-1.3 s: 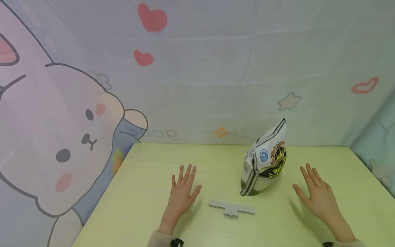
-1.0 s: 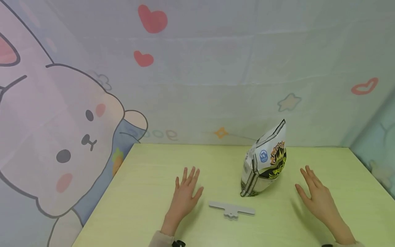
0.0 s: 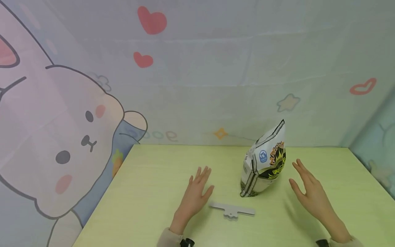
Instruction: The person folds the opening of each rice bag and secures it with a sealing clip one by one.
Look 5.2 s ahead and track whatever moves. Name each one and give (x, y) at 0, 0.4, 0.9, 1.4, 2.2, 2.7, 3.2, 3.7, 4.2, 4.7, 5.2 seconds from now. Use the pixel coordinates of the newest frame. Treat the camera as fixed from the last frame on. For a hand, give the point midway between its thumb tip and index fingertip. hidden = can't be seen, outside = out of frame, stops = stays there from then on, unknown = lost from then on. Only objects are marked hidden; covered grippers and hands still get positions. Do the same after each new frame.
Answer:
left hand: (209, 174) (215, 173) (220, 173) (230, 174) (240, 169) (246, 169) (251, 170) (250, 168) stops
right hand: (284, 168) (283, 166) (281, 163) (277, 161) (266, 151) (261, 148) (259, 146) (257, 145) (257, 144) (259, 146) (263, 145)

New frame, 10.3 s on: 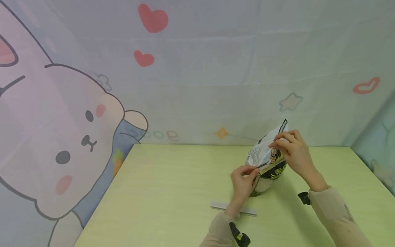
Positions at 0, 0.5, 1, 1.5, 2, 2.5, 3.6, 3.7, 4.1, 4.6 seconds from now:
left hand: (253, 166) (252, 168) (253, 166) (252, 168) (252, 169) (250, 171) (246, 187) (246, 188) (243, 192) (238, 198)

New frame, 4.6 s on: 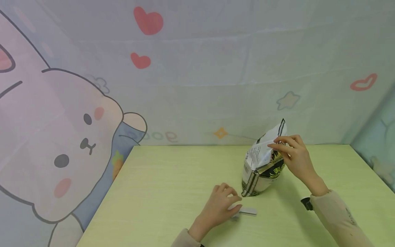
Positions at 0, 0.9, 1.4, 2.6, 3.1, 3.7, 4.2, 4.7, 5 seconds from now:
left hand: (237, 198) (235, 209) (235, 209) (233, 208) (233, 204) (233, 205) (235, 201) stops

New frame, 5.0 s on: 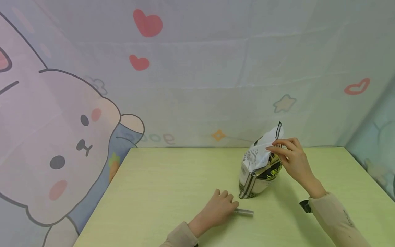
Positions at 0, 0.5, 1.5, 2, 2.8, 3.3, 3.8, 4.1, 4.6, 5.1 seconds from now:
long white sealing clip: (236, 210) (237, 201) (237, 190) (236, 184) (241, 176) (244, 176) (245, 176) (247, 177) stops
left hand: (230, 202) (230, 196) (232, 187) (231, 183) (237, 177) (240, 177) (241, 176) (241, 177) (243, 178) (244, 177)

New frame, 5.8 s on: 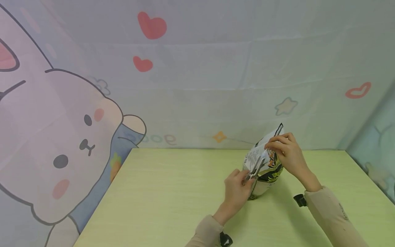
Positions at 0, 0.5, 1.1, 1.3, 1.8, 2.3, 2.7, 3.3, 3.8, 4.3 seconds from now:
long white sealing clip: (254, 173) (256, 167) (258, 163) (259, 162) (261, 158) (262, 156) (263, 154) (261, 156) (260, 160) (259, 162)
left hand: (248, 173) (250, 168) (252, 164) (253, 163) (254, 159) (256, 156) (256, 155) (256, 156) (252, 161) (249, 175)

